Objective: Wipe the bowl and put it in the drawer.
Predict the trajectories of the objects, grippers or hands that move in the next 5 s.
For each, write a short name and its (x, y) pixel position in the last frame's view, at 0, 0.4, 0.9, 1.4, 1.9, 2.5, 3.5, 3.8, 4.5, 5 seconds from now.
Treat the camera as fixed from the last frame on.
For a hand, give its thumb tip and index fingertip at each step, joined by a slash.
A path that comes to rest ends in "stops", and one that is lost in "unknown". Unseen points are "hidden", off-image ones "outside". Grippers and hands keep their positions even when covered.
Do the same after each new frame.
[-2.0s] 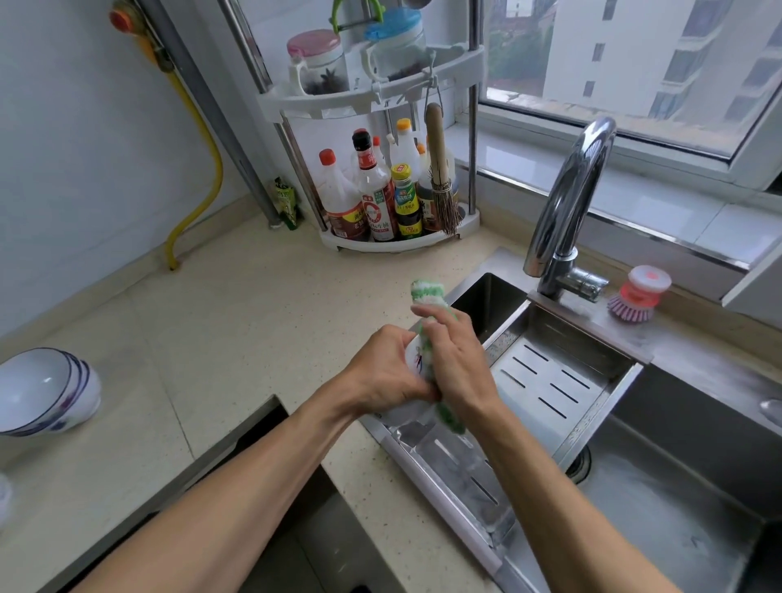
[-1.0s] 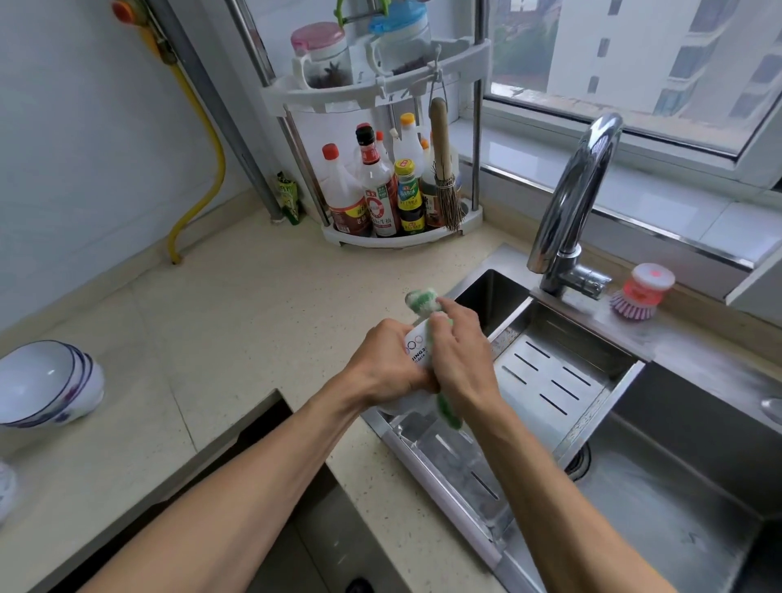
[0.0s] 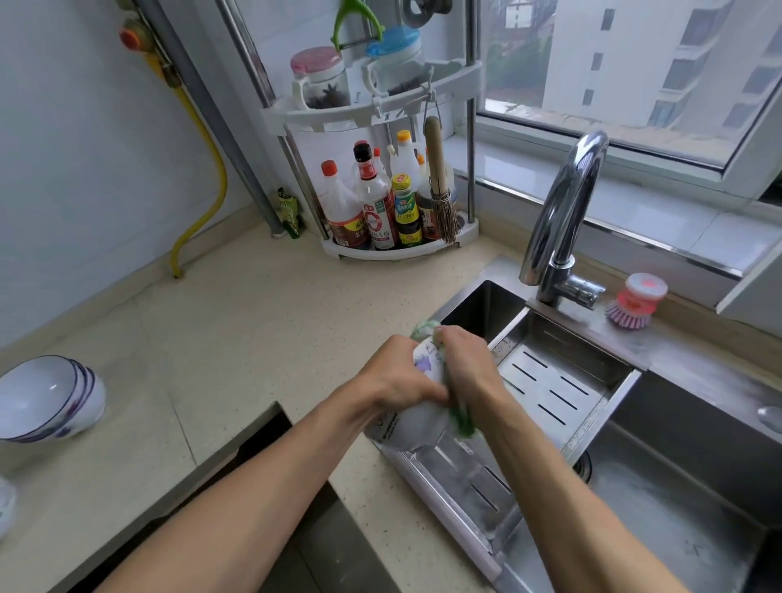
green and white dishcloth: (455, 397) (439, 359) (443, 322) (393, 319) (340, 434) outside outside outside outside outside
white bowl with cartoon print: (418, 391) (425, 371) (406, 364) (382, 380) (261, 428) outside outside outside outside outside
left hand: (447, 402)/(443, 385) (446, 404)/(440, 390) (430, 352)/(420, 342) (411, 377)/(396, 364) (255, 447)/(260, 414) outside outside outside outside outside
right hand: (434, 333)/(422, 342) (437, 324)/(420, 328) (443, 323)/(439, 306) (415, 320)/(397, 312) (290, 367)/(276, 384) outside outside outside outside outside

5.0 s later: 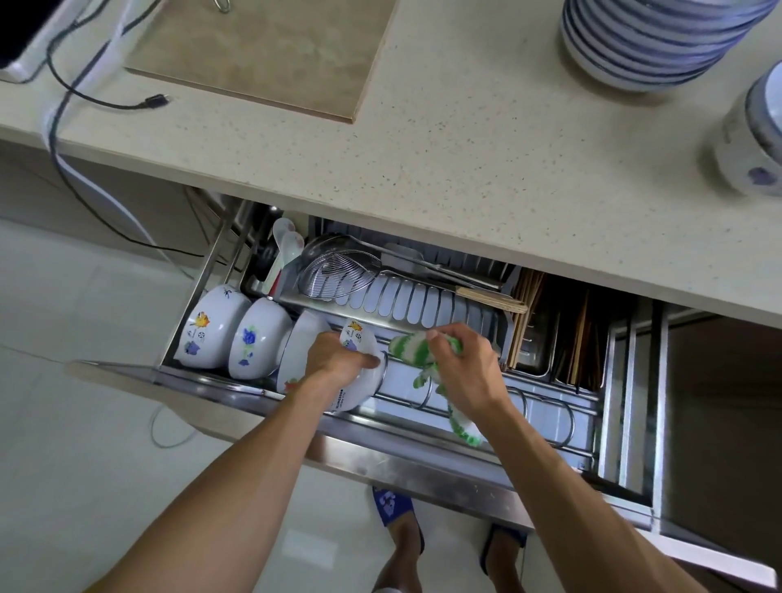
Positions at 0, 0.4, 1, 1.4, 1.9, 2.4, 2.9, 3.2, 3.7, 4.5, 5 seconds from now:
green and white dishcloth: (428, 364) (451, 365) outside outside outside outside outside outside outside outside outside
white bowl with cartoon print: (356, 364) (342, 348) (342, 348) (342, 348) (342, 348) hidden hidden hidden hidden hidden hidden
blue-rimmed bowl with red flowers: (767, 112) (767, 112) (767, 112) outside (776, 133) outside outside outside outside outside outside
left hand: (380, 362)/(358, 352) (431, 356)/(432, 325) outside outside/(780, 116) outside/(761, 105) outside outside outside unknown
right hand: (433, 327)/(429, 335) (464, 317)/(452, 334) outside outside outside outside outside outside outside outside outside

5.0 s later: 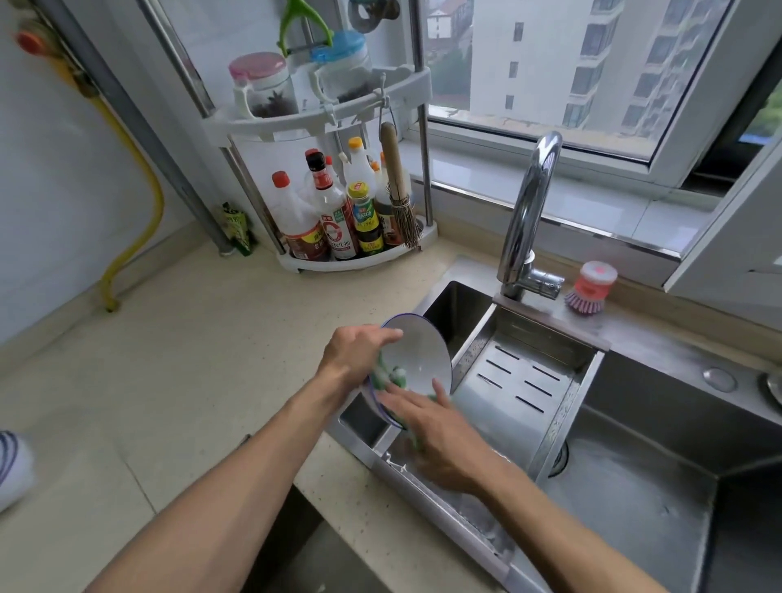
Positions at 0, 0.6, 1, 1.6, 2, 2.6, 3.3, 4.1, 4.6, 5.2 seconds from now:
green and white dishcloth: (391, 379) (386, 375) (389, 366) (370, 373) (368, 361) (366, 374) (364, 356) (391, 387) (388, 334) (409, 342)
blue-rimmed bowl with red flowers: (409, 368) (385, 372) (382, 373) (377, 348) (357, 369) (362, 379) (367, 414) (387, 370) (371, 401) (386, 395)
left hand: (402, 326)/(397, 346) (366, 354)/(370, 361) (365, 355)/(368, 370) (363, 351)/(364, 343) (341, 361)/(340, 376) (344, 353)/(352, 364) (346, 386)/(362, 387) (373, 419)/(369, 387) (409, 388)/(396, 390) (416, 395)/(405, 392)
right hand: (410, 430)/(372, 380) (420, 419)/(367, 373) (416, 415)/(370, 369) (374, 402)/(373, 402) (390, 414)/(345, 373) (407, 410)/(365, 395) (426, 392)/(365, 367) (401, 405)/(384, 391) (378, 360)/(373, 318) (410, 336)/(390, 323)

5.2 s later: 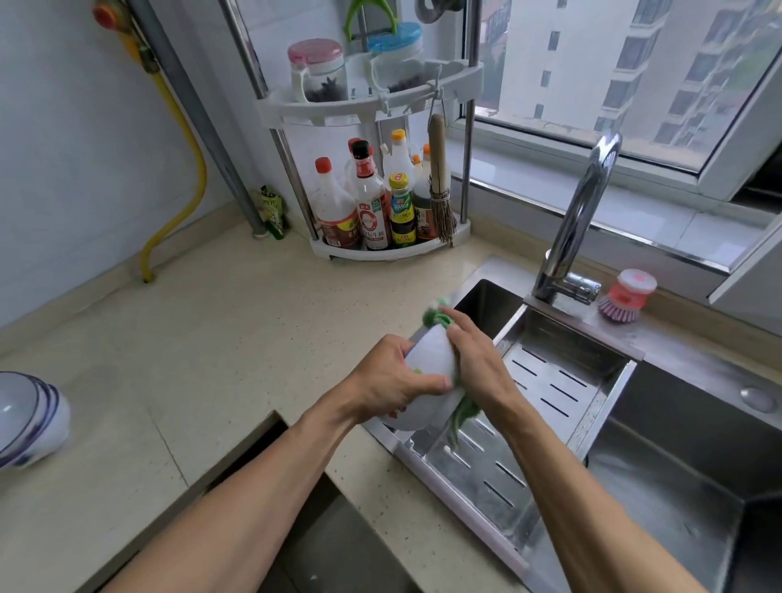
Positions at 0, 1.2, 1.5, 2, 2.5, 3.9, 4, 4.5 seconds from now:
green and white dishcloth: (446, 330) (435, 308) (457, 400) (445, 409) (431, 375) (436, 333) (451, 330) (424, 338)
blue-rimmed bowl with red flowers: (426, 377) (423, 367) (425, 368) (424, 368) (395, 364) (411, 364) (420, 362) (399, 360)
left hand: (452, 381)/(440, 378) (452, 383)/(445, 367) (450, 384)/(439, 365) (442, 380)/(438, 377) (423, 373)/(415, 360) (435, 386)/(425, 365) (440, 383)/(426, 363) (419, 379)/(413, 364)
right hand: (449, 324)/(427, 311) (443, 316)/(426, 301) (445, 315)/(424, 316) (439, 308)/(425, 311) (429, 349)/(428, 321) (435, 312)/(419, 324) (439, 311)/(420, 335) (426, 317)/(409, 329)

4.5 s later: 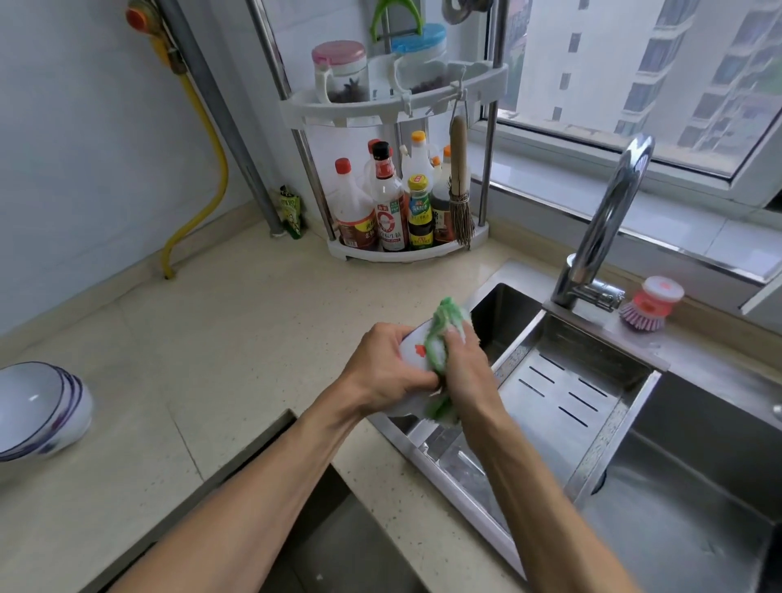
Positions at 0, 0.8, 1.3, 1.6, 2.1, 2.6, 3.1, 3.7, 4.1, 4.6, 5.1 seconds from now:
green and white dishcloth: (442, 342) (455, 335) (432, 335) (448, 327) (440, 329) (452, 314) (445, 324) (361, 326) (206, 451) outside outside
blue-rimmed bowl with red flowers: (417, 364) (433, 378) (414, 371) (441, 372) (425, 375) (432, 364) (406, 362) (352, 386) (132, 463) outside outside
left hand: (437, 384)/(431, 368) (454, 399)/(452, 376) (437, 393)/(431, 378) (460, 403)/(443, 374) (450, 390)/(448, 377) (455, 387)/(443, 361) (423, 332)/(406, 326) (378, 371)/(366, 355) (119, 432)/(97, 439) outside outside
right hand: (444, 321)/(427, 333) (455, 323)/(439, 332) (434, 326)/(420, 334) (444, 320)/(421, 349) (438, 320)/(425, 331) (445, 309)/(429, 330) (449, 308)/(432, 336) (363, 313)/(349, 335) (201, 419)/(186, 417) outside outside

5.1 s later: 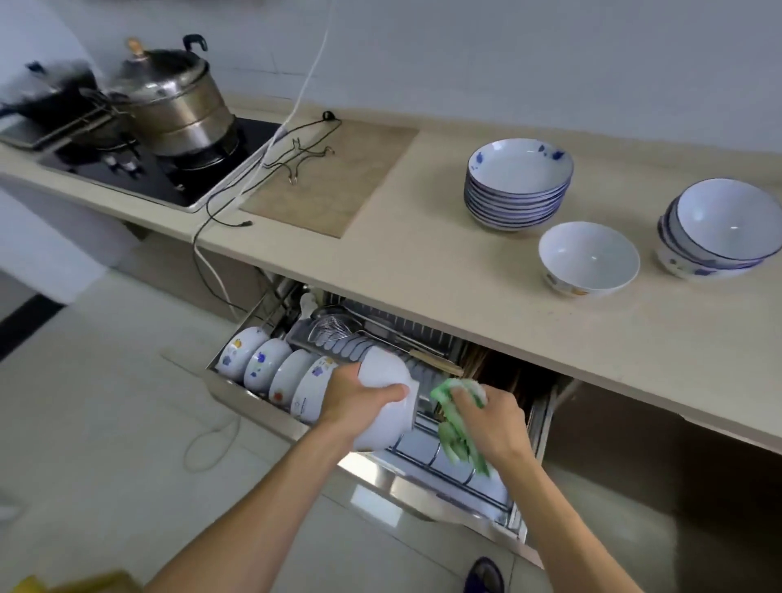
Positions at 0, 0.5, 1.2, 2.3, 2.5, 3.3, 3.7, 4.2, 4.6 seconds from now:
green and white dishcloth: (455, 422) (416, 400) (396, 397) (587, 342) (612, 320) (675, 339) outside outside outside
blue-rimmed bowl with red flowers: (381, 397) (350, 386) (352, 398) (353, 378) (353, 378) (353, 378) hidden hidden hidden
white bowl with cartoon print: (588, 259) (588, 259) (588, 259) (588, 259) (588, 259) (649, 263) outside outside outside
left hand: (405, 386)/(391, 378) (368, 381)/(355, 372) (368, 398)/(353, 390) (530, 285)/(513, 259) (560, 261)/(523, 237) (630, 270)/(604, 242) outside outside outside
right hand: (460, 389)/(464, 417) (412, 376)/(415, 385) (395, 370)/(399, 385) (602, 294)/(595, 328) (630, 268)/(625, 307) (681, 297)/(684, 311) outside outside unknown

